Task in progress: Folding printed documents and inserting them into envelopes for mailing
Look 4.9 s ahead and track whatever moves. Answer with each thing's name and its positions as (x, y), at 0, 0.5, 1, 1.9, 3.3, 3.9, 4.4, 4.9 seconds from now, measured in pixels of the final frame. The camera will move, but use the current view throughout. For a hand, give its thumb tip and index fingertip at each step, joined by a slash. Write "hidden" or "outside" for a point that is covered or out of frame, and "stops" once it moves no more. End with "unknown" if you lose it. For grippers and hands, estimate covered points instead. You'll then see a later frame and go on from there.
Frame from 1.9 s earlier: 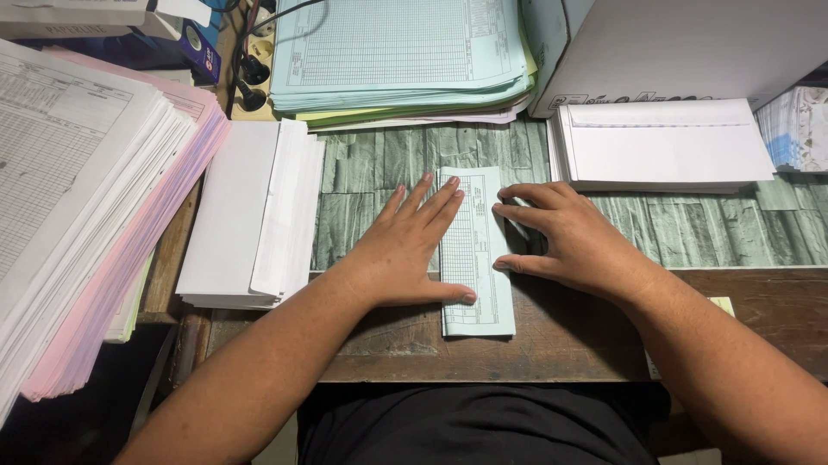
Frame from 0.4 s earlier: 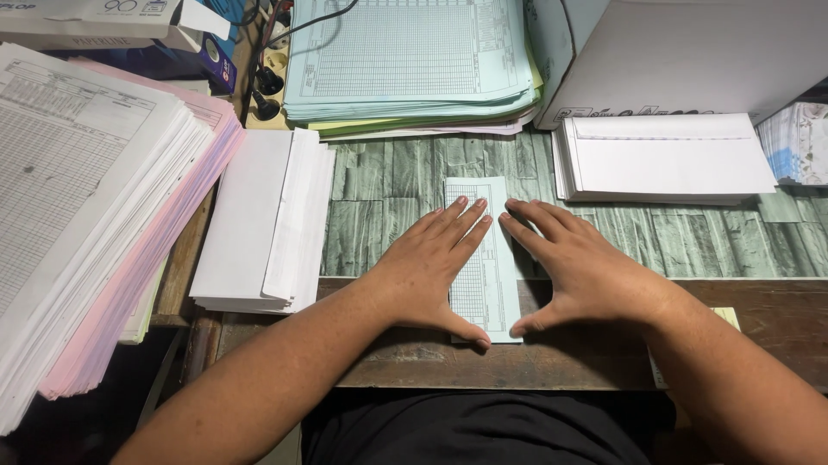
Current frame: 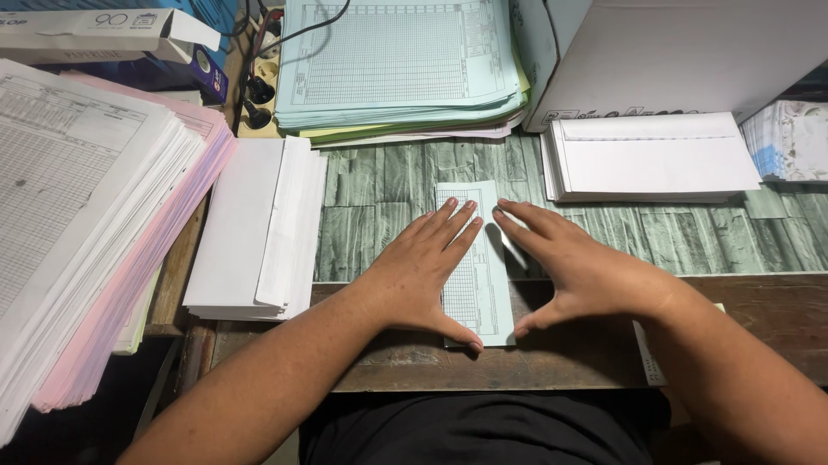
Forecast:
light blue printed form: (476, 264) (491, 268) (480, 288) (505, 287) (505, 287) (505, 287) (511, 279) (521, 267)
white envelope: (653, 151) (648, 152) (491, 231) (510, 214) (457, 229) (458, 242) (442, 245) (435, 240)
left hand: (482, 357)/(479, 222) (493, 347)/(512, 246) (499, 309)/(508, 226) (483, 277)/(489, 256) (438, 213)/(402, 144) (453, 260)/(398, 138) (426, 235)/(401, 139) (428, 232)/(398, 145)
right hand: (514, 345)/(492, 215) (656, 201)/(649, 195) (513, 305)/(491, 273) (520, 186)/(503, 149) (476, 234)/(470, 210) (471, 238)/(469, 229) (501, 279)/(485, 277) (507, 285)/(485, 260)

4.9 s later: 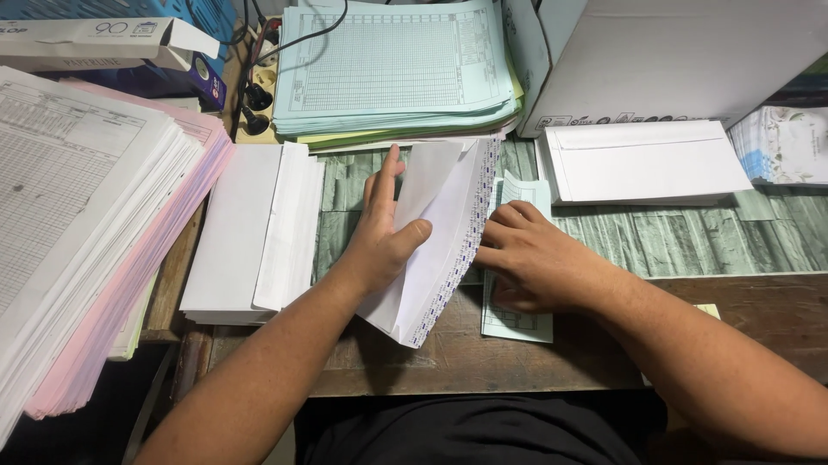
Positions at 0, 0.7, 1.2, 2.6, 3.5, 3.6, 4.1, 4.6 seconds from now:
light blue printed form: (519, 265) (492, 279) (560, 216) (483, 244) hidden hidden hidden hidden
white envelope: (433, 242) (416, 221) (419, 224) (422, 228) (447, 246) (450, 250) (442, 230) (436, 215)
left hand: (426, 234)/(396, 149) (430, 218)/(355, 144) (440, 222)/(360, 142) (466, 244)/(375, 142) (442, 218)/(416, 158) (449, 228)/(423, 164) (435, 217)/(400, 154) (456, 237)/(375, 141)
right hand: (505, 288)/(483, 263) (551, 250)/(542, 216) (602, 184)/(535, 134) (484, 239)/(478, 178) (485, 229)/(484, 207) (481, 228)/(477, 213) (524, 180)/(527, 154) (516, 208)/(452, 215)

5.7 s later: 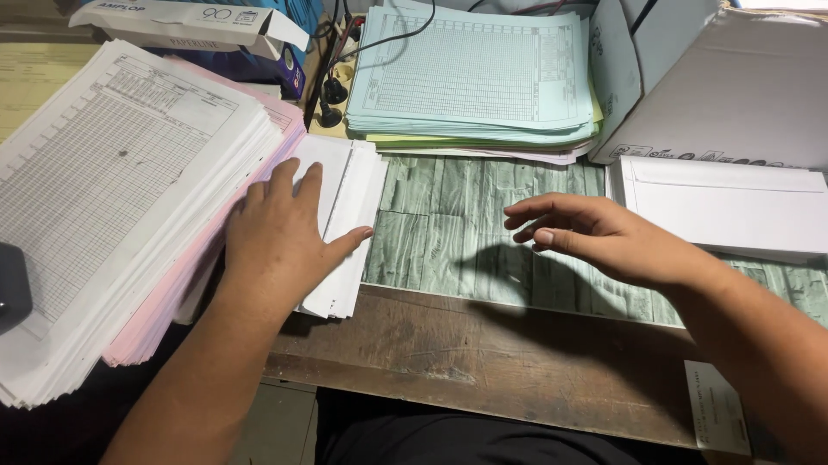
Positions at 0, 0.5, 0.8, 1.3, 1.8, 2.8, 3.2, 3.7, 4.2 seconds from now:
light blue printed form: (468, 66) (468, 66) (468, 66) (467, 72) (471, 72) (474, 115) (536, 265) (571, 286) (541, 308)
left hand: (368, 231)/(312, 166) (371, 238)/(366, 166) (371, 231)/(362, 164) (369, 224)/(344, 165) (388, 235)/(390, 194) (454, 231)/(500, 181) (435, 279)/(440, 258) (461, 225)/(441, 117) (498, 318)/(514, 258)
right hand: (539, 236)/(505, 211) (534, 183)/(508, 160) (526, 153)/(519, 122) (561, 132)/(548, 123) (577, 140)/(556, 121) (546, 195)/(540, 196) (750, 263)/(739, 230) (675, 209)/(671, 188) (647, 267)/(687, 164)

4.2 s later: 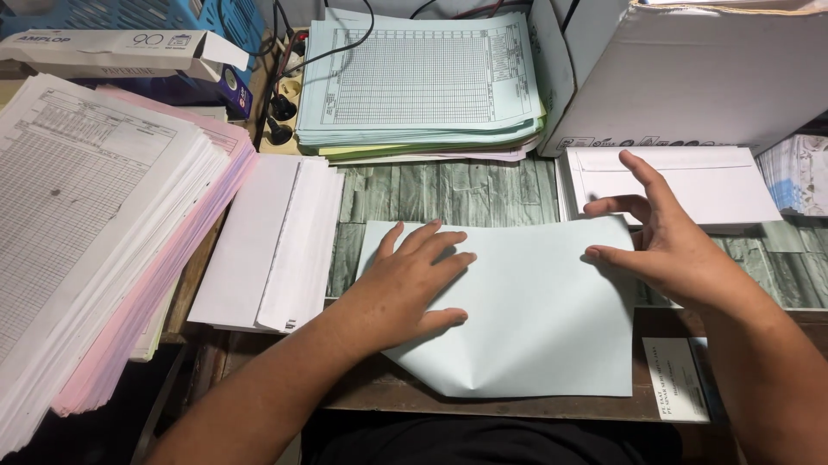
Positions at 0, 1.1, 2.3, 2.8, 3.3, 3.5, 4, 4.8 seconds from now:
light blue printed form: (505, 304) (498, 279) (473, 293) (464, 296) stops
left hand: (461, 318)/(471, 258) (484, 350)/(477, 260) (464, 342)/(462, 251) (457, 339)/(426, 297) (472, 349)/(468, 247) (470, 350)/(469, 248) (486, 342)/(481, 246) (487, 343)/(480, 247)
right hand: (594, 254)/(621, 152) (626, 225)/(669, 137) (539, 284)/(535, 250) (528, 332)/(505, 281) (509, 328)/(498, 259) (505, 330)/(497, 263) (504, 330)/(494, 268) (504, 330)/(492, 268)

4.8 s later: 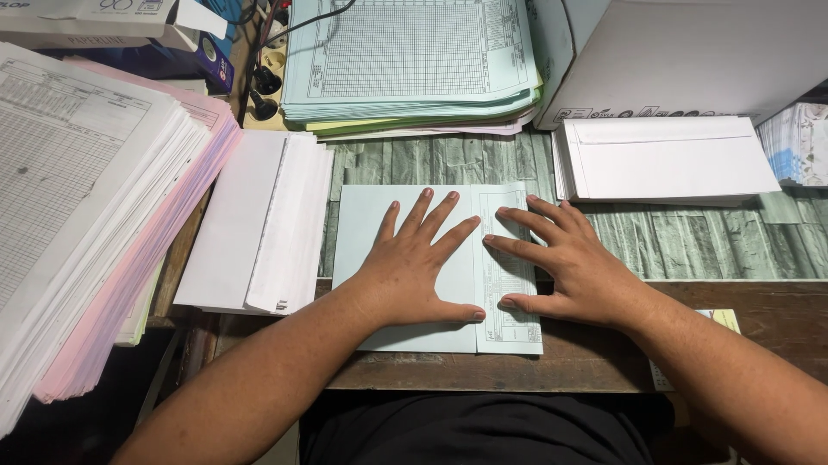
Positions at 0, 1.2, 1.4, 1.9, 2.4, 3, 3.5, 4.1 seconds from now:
left hand: (484, 318)/(476, 222) (485, 326)/(473, 219) (485, 340)/(472, 221) (484, 349)/(471, 220) (485, 350)/(470, 219) (489, 338)/(471, 219) stops
right hand: (501, 306)/(489, 244) (498, 307)/(486, 243) (498, 311)/(487, 241) (496, 319)/(485, 240) (497, 319)/(486, 241) (497, 321)/(488, 238) (512, 350)/(510, 245) (541, 392)/(522, 291)

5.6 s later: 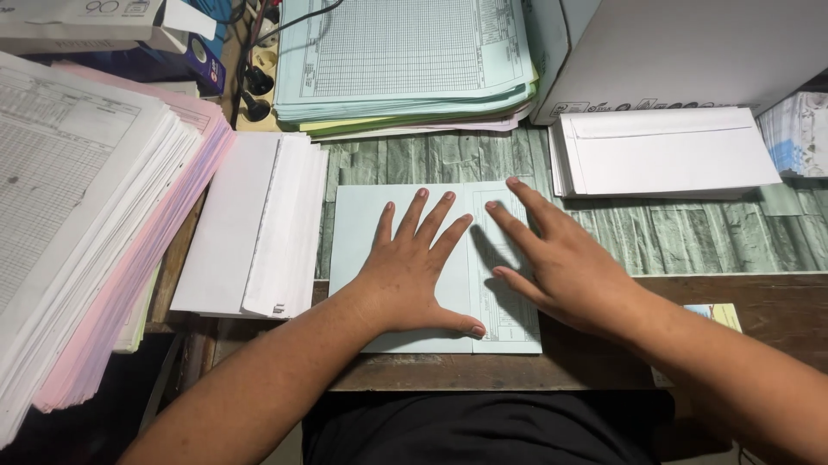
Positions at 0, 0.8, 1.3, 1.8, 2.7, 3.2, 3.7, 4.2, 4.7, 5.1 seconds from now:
light blue printed form: (459, 267) (455, 274) (512, 193) (474, 253) (467, 258) (458, 260) (450, 259) stops
left hand: (484, 337)/(470, 214) (475, 326)/(456, 196) (370, 232)/(316, 111) (441, 254)/(439, 193) (455, 268)/(458, 232) (462, 308)/(460, 212) (457, 298)/(446, 217) (472, 295)/(452, 206) (477, 309)/(465, 210) (478, 306)/(468, 214)
right hand: (495, 273)/(489, 203) (507, 263)/(547, 163) (604, 210)/(630, 194) (554, 273)/(524, 260) (516, 276)/(505, 257) (500, 289)/(498, 233) (499, 291)/(497, 232) (495, 294)/(493, 231) (501, 292)/(501, 228) (500, 294)/(501, 231)

